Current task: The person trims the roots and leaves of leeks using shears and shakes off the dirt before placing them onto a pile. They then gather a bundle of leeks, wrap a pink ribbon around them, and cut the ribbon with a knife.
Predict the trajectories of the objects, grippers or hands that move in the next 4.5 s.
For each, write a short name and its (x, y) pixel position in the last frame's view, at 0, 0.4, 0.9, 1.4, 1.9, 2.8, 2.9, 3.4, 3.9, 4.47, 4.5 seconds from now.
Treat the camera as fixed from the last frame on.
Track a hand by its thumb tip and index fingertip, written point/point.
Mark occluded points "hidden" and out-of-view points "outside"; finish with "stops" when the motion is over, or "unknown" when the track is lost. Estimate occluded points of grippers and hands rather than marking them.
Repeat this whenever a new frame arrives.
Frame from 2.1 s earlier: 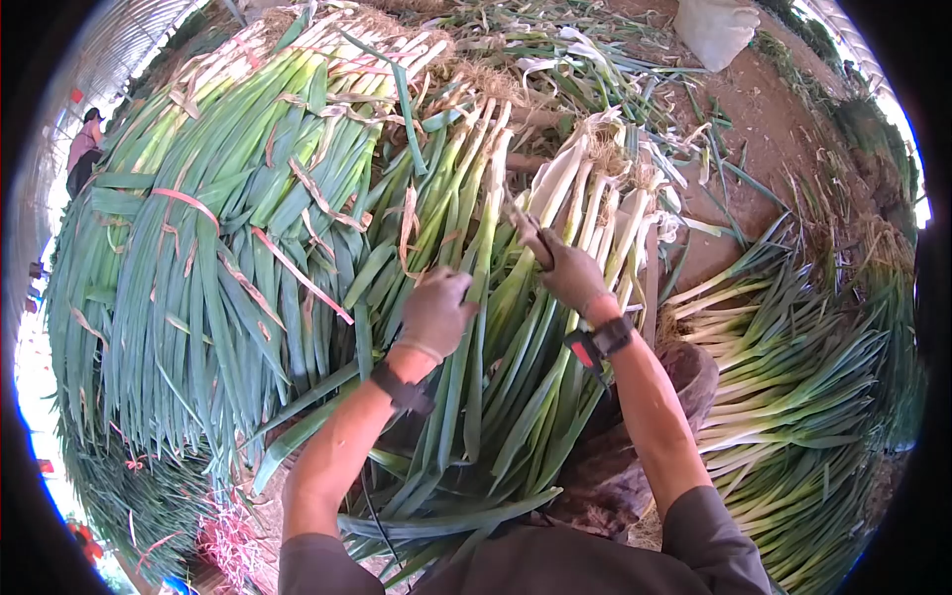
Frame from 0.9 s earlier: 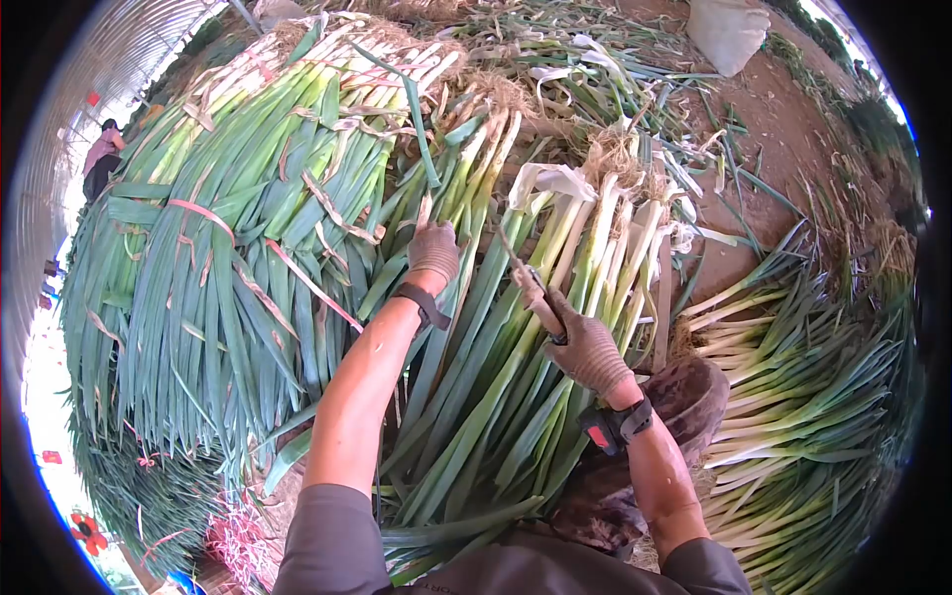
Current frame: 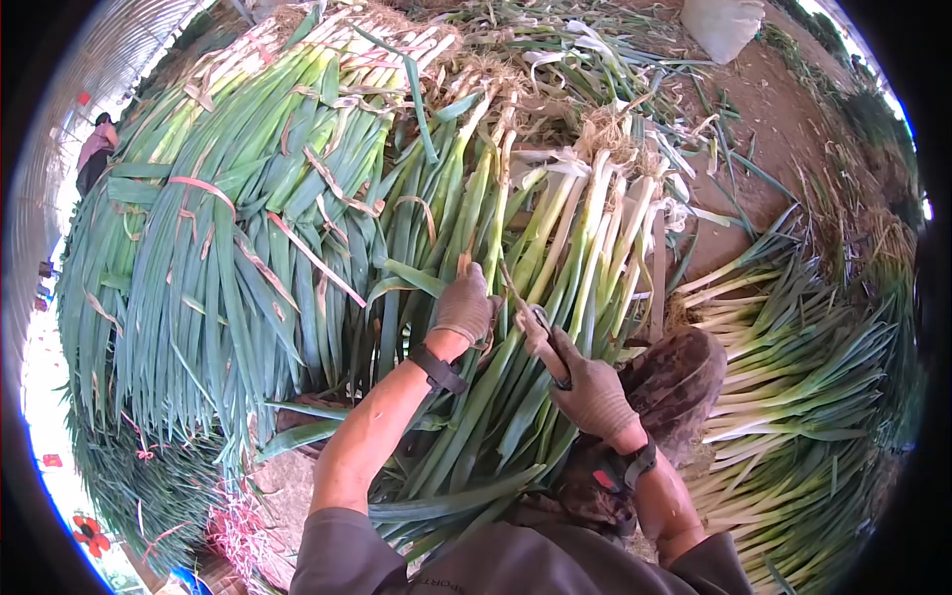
metal air nozzle tool with hose: (537, 335) (529, 293) (529, 240) (534, 203) (554, 216) (576, 331) (610, 330) (613, 358) (624, 397) (593, 387) (587, 387)
single slender leek: (483, 290) (481, 293) (484, 283) (488, 286) (498, 287) (492, 297) (501, 299) (532, 292) hidden hidden hidden
small bunch of leeks: hidden hidden hidden hidden hidden hidden hidden (568, 300) (569, 313) (515, 320) (512, 322)
left hand: (498, 299)/(475, 277) (495, 301)/(473, 281) (500, 295)/(476, 285) (497, 301)/(477, 280) (509, 304)/(489, 286) (498, 302)/(490, 269) (505, 309)/(497, 277) (536, 318)/(530, 285) (578, 345)/(560, 311) (526, 339)/(523, 306) (520, 345)/(523, 314)
right hand: (558, 389)/(561, 325) (547, 340)/(549, 286) (542, 279)/(545, 235) (540, 229)/(543, 195) (559, 249)/(568, 213) (595, 391)/(603, 332) (613, 379)/(634, 323) (620, 421)/(645, 364) (624, 456)/(657, 406) (608, 459)/(638, 399) (606, 459)/(634, 398)

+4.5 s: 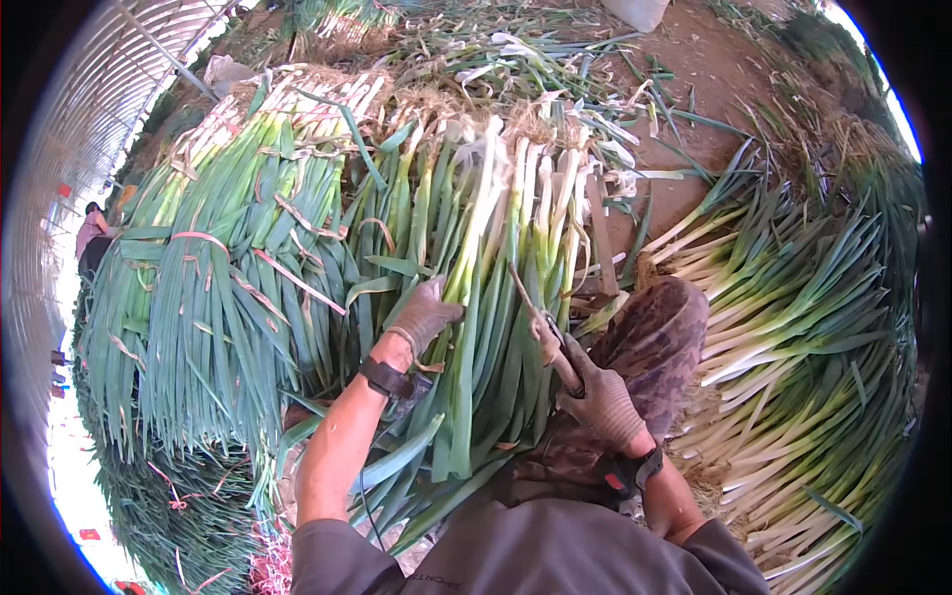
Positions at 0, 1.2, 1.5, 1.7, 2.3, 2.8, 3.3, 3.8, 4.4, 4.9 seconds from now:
metal air nozzle tool with hose: (549, 344) hidden hidden hidden (523, 314) (523, 314) (523, 314) (523, 314) (523, 314) (530, 309)
small bunch of leeks: (455, 293) (550, 292) (545, 277) (545, 293) (589, 272) (578, 263) (567, 253) (753, 105) (802, 391) hidden
peeled leek skin with green leaf: hidden hidden hidden (579, 107) (452, 75) hidden hidden hidden hidden hidden
left hand: (464, 309)/(465, 285) (515, 347)/(502, 309) (622, 222)/(595, 200) (612, 98)/(612, 103) (469, 148)/(432, 107) (547, 224)/(560, 238) (585, 240)/(576, 220) (716, 133)/(723, 68) (481, 280)/(472, 273) (486, 287)/(480, 276)
right hand: (566, 396)/(577, 332) (553, 245)/(541, 262) (525, 263)/(518, 264) (526, 277)/(519, 280) (596, 230)/(579, 233) (596, 248)/(582, 237) (575, 307)/(593, 281) (830, 155)/(833, 123) (767, 406)/(771, 422) (538, 346)/(551, 298)

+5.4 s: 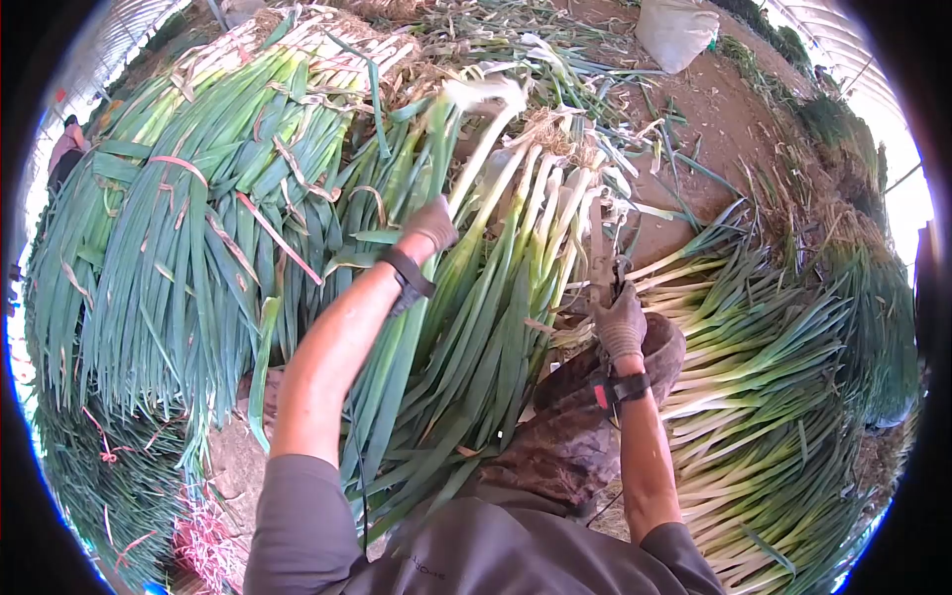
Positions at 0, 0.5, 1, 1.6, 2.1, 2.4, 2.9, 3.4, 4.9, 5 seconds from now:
thick bunch of leeks: (437, 231) (468, 238) (428, 242) (398, 231) (389, 198) (387, 120) (514, 155) (669, 66) (601, 426) (624, 439)
handful of peeled leek leaves: hidden hidden hidden hidden hidden hidden hidden hidden (455, 190) (379, 140)
left hand: (448, 225)/(441, 212) (475, 242)/(466, 232) (451, 228)/(438, 224) (419, 222)/(414, 216) (413, 192)/(409, 185) (398, 75)/(401, 81) (548, 160)/(532, 140) (492, 80)/(384, 40) (426, 111)/(423, 100) (331, 73)/(328, 67)
right hand: (592, 300)/(624, 288) (527, 251)/(534, 247) (469, 248)/(492, 237) (474, 240)/(495, 232) (494, 186)/(504, 191) (540, 69)/(553, 47) (487, 114)/(519, 101) (643, 87)/outside (595, 461)/(599, 375) (614, 463)/(625, 382)

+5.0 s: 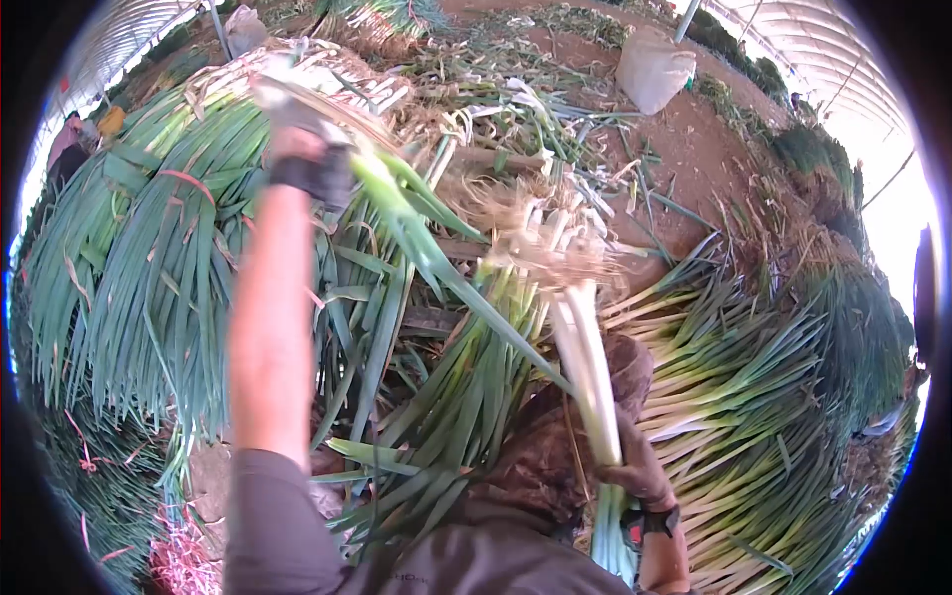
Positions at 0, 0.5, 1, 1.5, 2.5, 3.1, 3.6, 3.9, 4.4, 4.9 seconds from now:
thick bunch of leeks: (604, 446) (661, 392) (648, 413) (627, 431) (555, 378) (468, 289) (500, 313) (513, 322) (570, 344) (584, 348)
handful of peeled leek leaves: (379, 178) (405, 327) hidden hidden hidden hidden hidden hidden hidden hidden
peeled leek skin with green leaf: hidden hidden (615, 223) (430, 136) hidden hidden hidden hidden hidden hidden
left hand: (340, 112)/(337, 106) (390, 253)/(403, 247) (607, 266)/(599, 206) (459, 77)/(456, 77) (447, 375)/(478, 339) (468, 367)/(456, 369) (496, 373)/(480, 383) (513, 350)/(482, 359) (420, 217)/(422, 221) (526, 276)/(534, 268)
right hand: (596, 468)/(602, 396) (653, 393)/(667, 344) (639, 423)/(637, 375) (612, 451)/(618, 392) (563, 400)/(534, 336) (496, 384)/(503, 369) (490, 382)/(476, 376) (495, 409)/(505, 370) (558, 423)/(554, 382) (567, 454)/(587, 396)

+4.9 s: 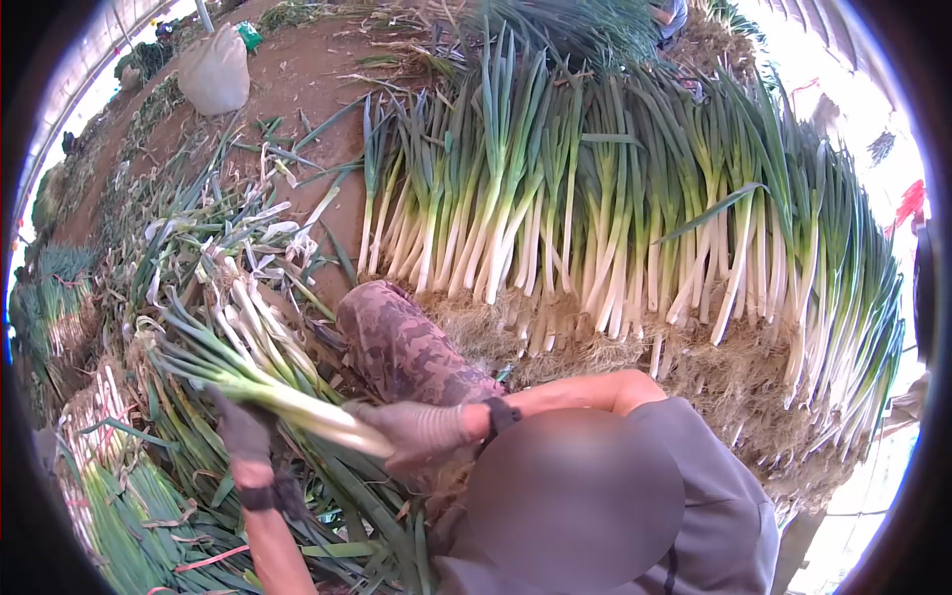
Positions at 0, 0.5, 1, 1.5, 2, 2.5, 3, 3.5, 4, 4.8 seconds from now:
thick bunch of leeks: (290, 402) (563, 131) (540, 210) hidden hidden hidden hidden hidden hidden hidden
pair of leeks: hidden hidden (289, 414) (278, 407) (272, 419) (261, 428) (283, 431) (265, 416) (204, 417) (199, 430)
left hand: (235, 400)/(242, 375) (279, 291)/(273, 272) (288, 421)/(279, 423) (273, 411)/(262, 406) (272, 423)/(267, 413) (259, 430)/(255, 417) (279, 429)/(272, 418) (263, 425)/(260, 421) (198, 417)/(209, 405) (92, 347)/(70, 347)
right hand: (392, 461)/(350, 408) (545, 253)/(569, 224) (520, 260)/(542, 241) (284, 395)/(287, 385) (268, 408)/(276, 395) (253, 398)/(255, 404) (284, 405)/(286, 404) (256, 389)/(250, 377) (193, 395)/(197, 386) (206, 439)/(154, 376)

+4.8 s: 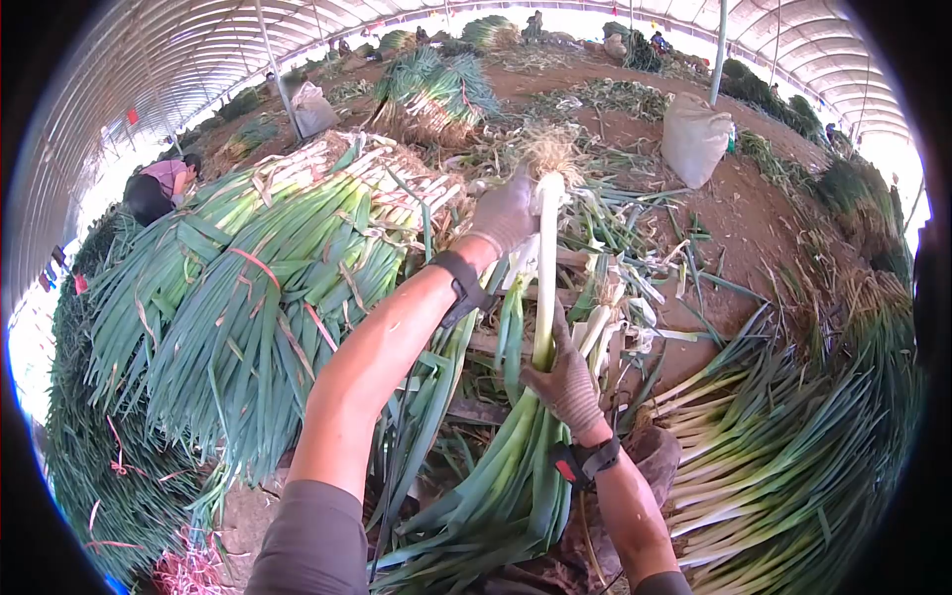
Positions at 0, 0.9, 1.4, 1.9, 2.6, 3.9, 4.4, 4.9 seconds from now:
pair of leeks: (538, 364) (576, 388) (557, 388) (576, 405) (610, 368) (788, 330) (756, 548) (768, 532)
handful of peeled leek skins: hidden (519, 274) (482, 260) (452, 194) (561, 189) hidden hidden hidden
left hand: (547, 207)/(522, 170) (511, 219)/(511, 219) (508, 254)/(523, 209) (429, 132)/(425, 137) (579, 195)/(539, 159) (749, 334)/(759, 285) (541, 406)/(550, 363) (549, 435)/(531, 418)
right hand: (525, 369)/(561, 297) (567, 404)/(569, 355) (556, 406)/(561, 343) (572, 411)/(582, 341) (599, 371)/(603, 349) (842, 298)/(850, 278) (711, 550)/(703, 556) (720, 540)/(722, 547)

